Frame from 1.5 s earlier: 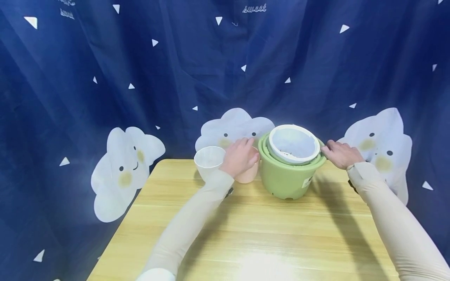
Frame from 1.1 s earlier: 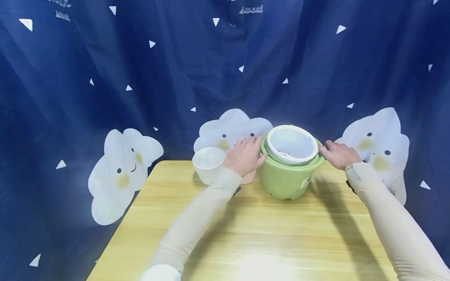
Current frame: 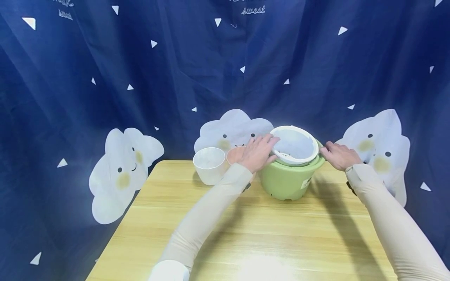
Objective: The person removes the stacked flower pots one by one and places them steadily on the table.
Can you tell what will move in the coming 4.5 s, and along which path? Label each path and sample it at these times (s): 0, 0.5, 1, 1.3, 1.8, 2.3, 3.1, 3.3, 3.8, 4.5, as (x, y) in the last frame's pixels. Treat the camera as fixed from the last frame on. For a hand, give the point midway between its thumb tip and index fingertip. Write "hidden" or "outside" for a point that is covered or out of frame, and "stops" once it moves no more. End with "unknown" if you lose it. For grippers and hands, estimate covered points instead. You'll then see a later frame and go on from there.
white slotted flower pot: (294, 146) (293, 146) (294, 146) (294, 146) (293, 146) (293, 147) (294, 142) (293, 142) (294, 140) (293, 133)
left hand: (278, 147) (277, 154) (277, 155) (278, 156) (278, 156) (278, 156) (280, 152) (279, 152) (279, 148) (277, 141)

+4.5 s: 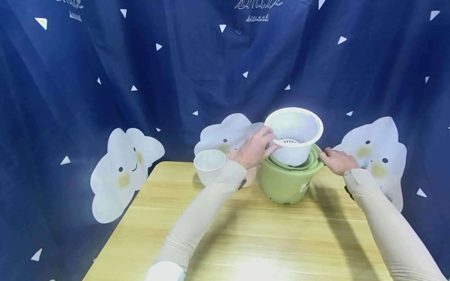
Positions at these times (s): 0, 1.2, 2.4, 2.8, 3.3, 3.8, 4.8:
white slotted flower pot: (294, 137) (279, 130) (249, 134) (241, 137) (233, 143) (223, 151) (207, 165)
left hand: (278, 144) (264, 137) (236, 143) (228, 146) (219, 153) (209, 162) (192, 178)

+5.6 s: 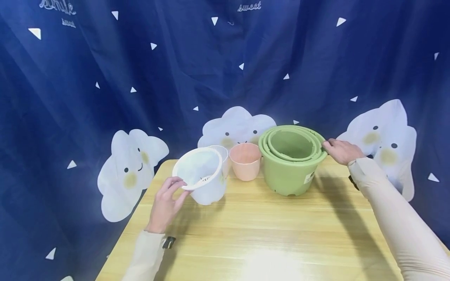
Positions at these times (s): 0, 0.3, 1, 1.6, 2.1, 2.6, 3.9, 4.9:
white slotted flower pot: (201, 176) (202, 180) (202, 186) stops
left hand: (186, 190) (189, 193) (190, 199) (191, 199) (193, 199) (195, 175) (268, 149) (284, 159)

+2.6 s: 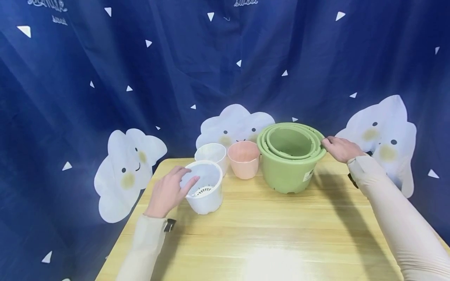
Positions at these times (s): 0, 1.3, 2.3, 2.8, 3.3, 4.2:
left hand: (193, 175) (267, 148) (283, 158) (283, 160) (281, 161) (282, 157)

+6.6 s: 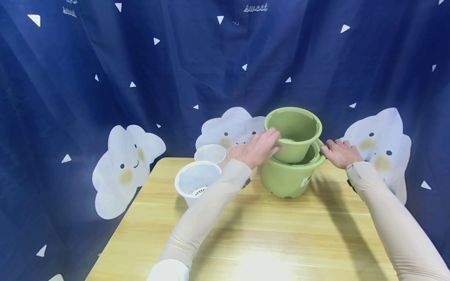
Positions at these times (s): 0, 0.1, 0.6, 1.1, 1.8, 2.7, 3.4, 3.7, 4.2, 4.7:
small green flower pot: (293, 136) (293, 134) (293, 129) (283, 126) (268, 129) (250, 138) (242, 154) (245, 164) (247, 179) (249, 189)
left hand: (281, 145) (280, 144) (280, 140) (271, 137) (256, 140) (238, 152) (230, 170) (233, 179) (237, 193) (238, 203)

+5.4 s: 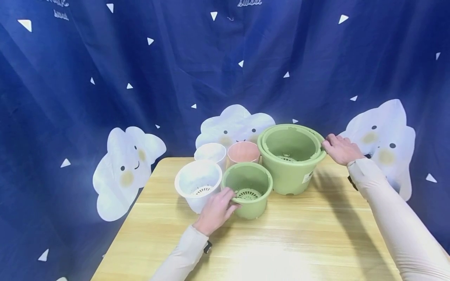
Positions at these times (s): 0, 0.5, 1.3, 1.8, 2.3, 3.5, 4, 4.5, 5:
left hand: (238, 204) (238, 203) (239, 164) (262, 148) (282, 160) (284, 165) (282, 166) (280, 166) (279, 156)

